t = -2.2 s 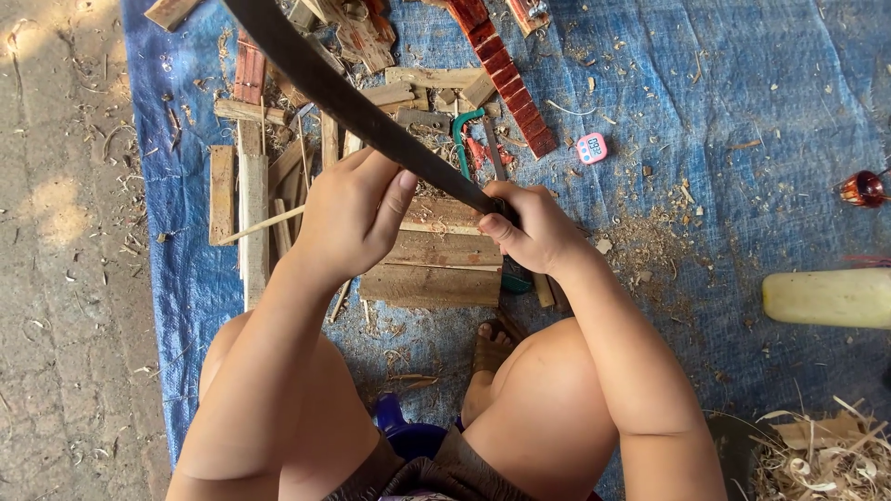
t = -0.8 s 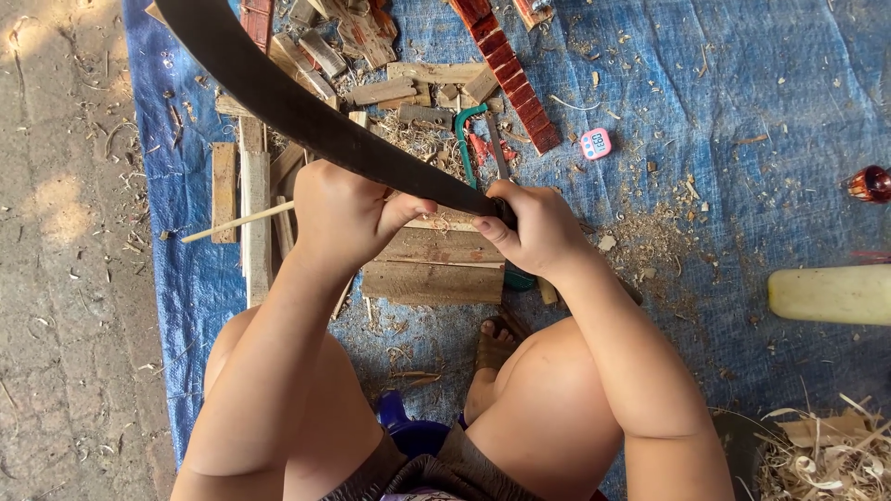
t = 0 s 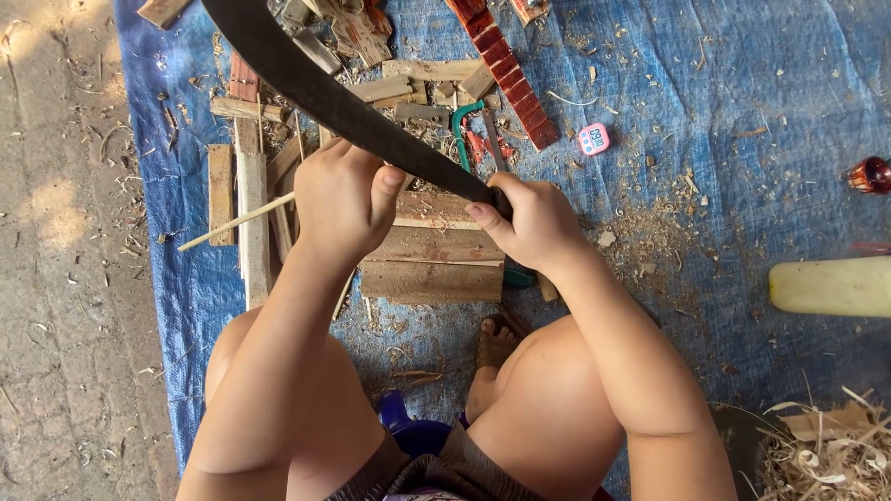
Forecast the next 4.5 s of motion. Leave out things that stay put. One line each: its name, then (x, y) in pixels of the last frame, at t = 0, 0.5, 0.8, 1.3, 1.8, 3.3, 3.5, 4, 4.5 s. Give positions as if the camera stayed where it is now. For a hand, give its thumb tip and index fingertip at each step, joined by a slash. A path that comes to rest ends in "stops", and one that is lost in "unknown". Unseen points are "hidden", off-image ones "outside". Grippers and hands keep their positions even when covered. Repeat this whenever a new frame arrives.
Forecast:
long curved dark machete: (404, 152) (398, 156) (398, 153) (411, 135) (421, 116) (405, 138) (404, 136) (400, 141) (399, 145)
thin pale wooden stick: (281, 200) (279, 195) (287, 202) (273, 237) (284, 216) (280, 241) (277, 247) (274, 259) (286, 236)
left hand: (397, 177)/(383, 174) (408, 179)/(379, 185) (410, 178)/(382, 190) (389, 140)/(383, 172) (404, 135)/(397, 164) (394, 155)/(399, 165) (400, 157)/(398, 166) (423, 165)/(398, 183) (437, 175)/(396, 182)
right hand: (469, 199)/(490, 206) (471, 202)/(493, 206) (469, 204)/(492, 205) (459, 194)/(494, 185) (457, 176)/(492, 185) (462, 187)/(487, 189) (465, 185)/(490, 185) (461, 188)/(490, 181) (466, 195)/(488, 191)

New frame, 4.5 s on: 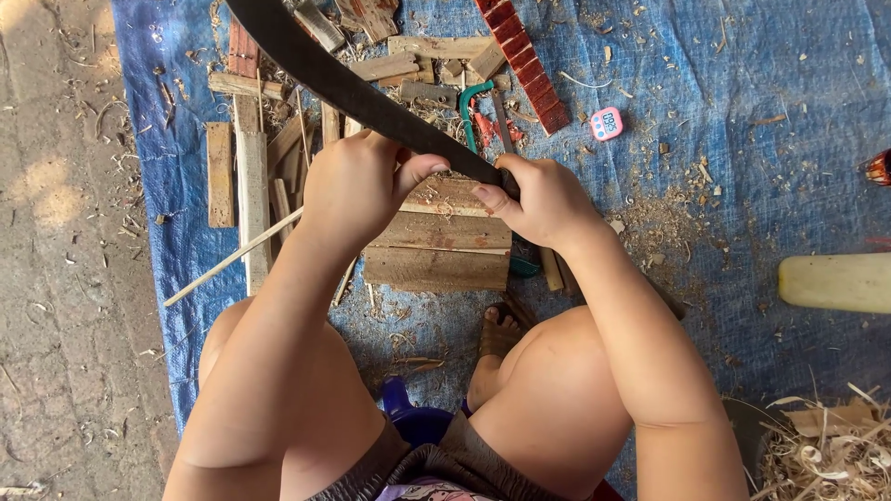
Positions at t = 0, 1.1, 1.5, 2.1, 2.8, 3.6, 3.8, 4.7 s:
long curved dark machete: (406, 127) (414, 126) (422, 117) (423, 114) (430, 101) (425, 116) (424, 112) (421, 110)
thin pale wooden stick: (287, 221) (292, 222) (273, 256) (270, 263) (289, 238) (288, 209) (277, 251) (266, 258)
left hand: (447, 159)/(403, 166) (453, 159)/(407, 163) (455, 150)/(413, 169) (452, 143)/(413, 167) (436, 127)/(406, 145) (446, 141)/(413, 131) (452, 143)/(422, 134) (451, 138)/(422, 151)
right hand: (477, 181)/(498, 177) (481, 177)/(498, 188) (481, 171)/(506, 172) (481, 166)/(508, 167) (477, 160)/(506, 171) (477, 167)/(491, 178) (477, 169)/(491, 177) (480, 164)/(509, 157)

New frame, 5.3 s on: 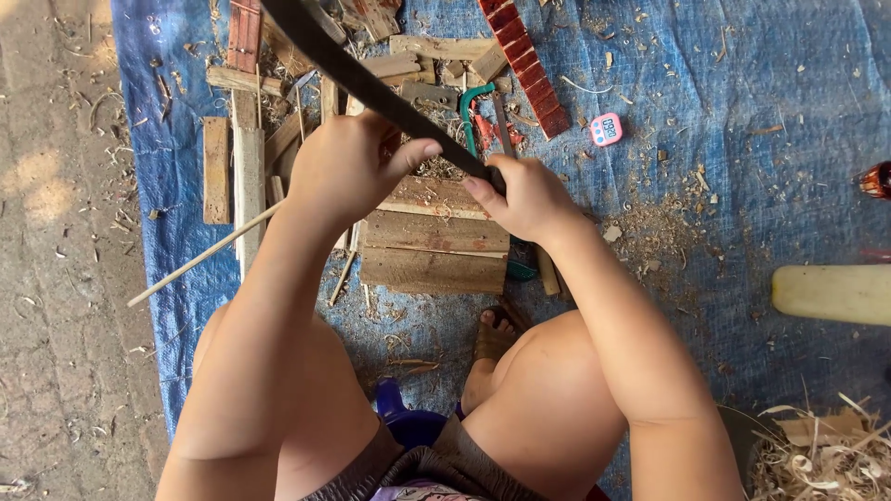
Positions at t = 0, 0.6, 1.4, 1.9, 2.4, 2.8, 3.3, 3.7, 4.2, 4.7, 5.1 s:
long curved dark machete: (414, 122) (431, 95) (423, 110) (419, 118) (415, 127) (420, 123) (449, 92) (402, 128) (403, 129) (404, 128) (405, 122)
thin pale wooden stick: (269, 213) (301, 228) hidden hidden (307, 202) (298, 236) (282, 244) hidden hidden hidden hidden
left hand: (441, 146)/(395, 159) (443, 126)/(409, 154) (407, 127)/(407, 127) (405, 134)/(414, 138) (453, 155)/(415, 153) (467, 152)/(419, 146) (446, 146)/(407, 145) (451, 151)/(417, 165) (465, 163)/(437, 155) (467, 161)/(452, 151) (464, 146)/(442, 152)
right hand: (462, 180)/(482, 187) (474, 157)/(501, 166) (469, 171)/(492, 167) (467, 173)/(491, 171) (469, 179)/(490, 184) (477, 176)/(504, 168) (486, 158)/(505, 166) (463, 181)/(485, 179) (468, 180)/(490, 173) (473, 180)/(501, 163) (472, 176)/(505, 159)

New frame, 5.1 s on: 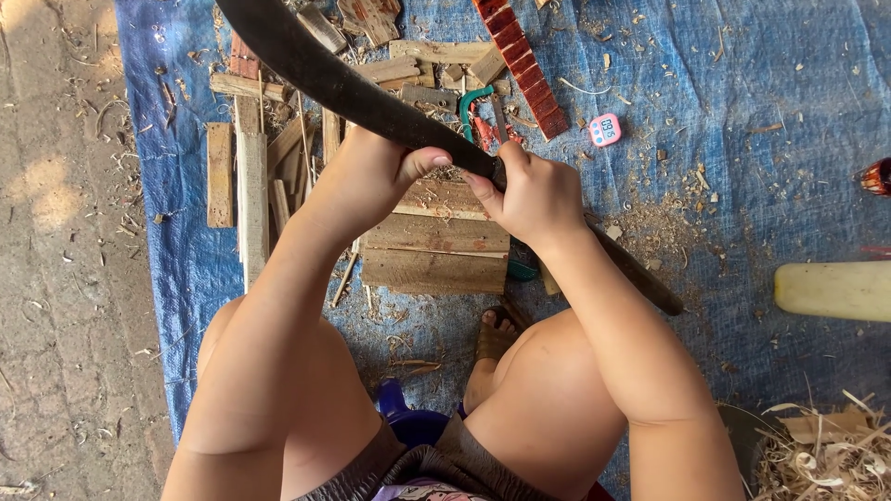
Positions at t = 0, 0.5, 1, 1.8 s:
long curved dark machete: (404, 124) (403, 114) (426, 112) (456, 110)
left hand: (462, 146)/(440, 152) (446, 155)/(414, 168) (454, 169)/(416, 145) (417, 158)/(411, 161)
right hand: (470, 177)/(503, 159) (457, 178)/(485, 169) (469, 166)/(485, 189) (494, 156)/(507, 175)

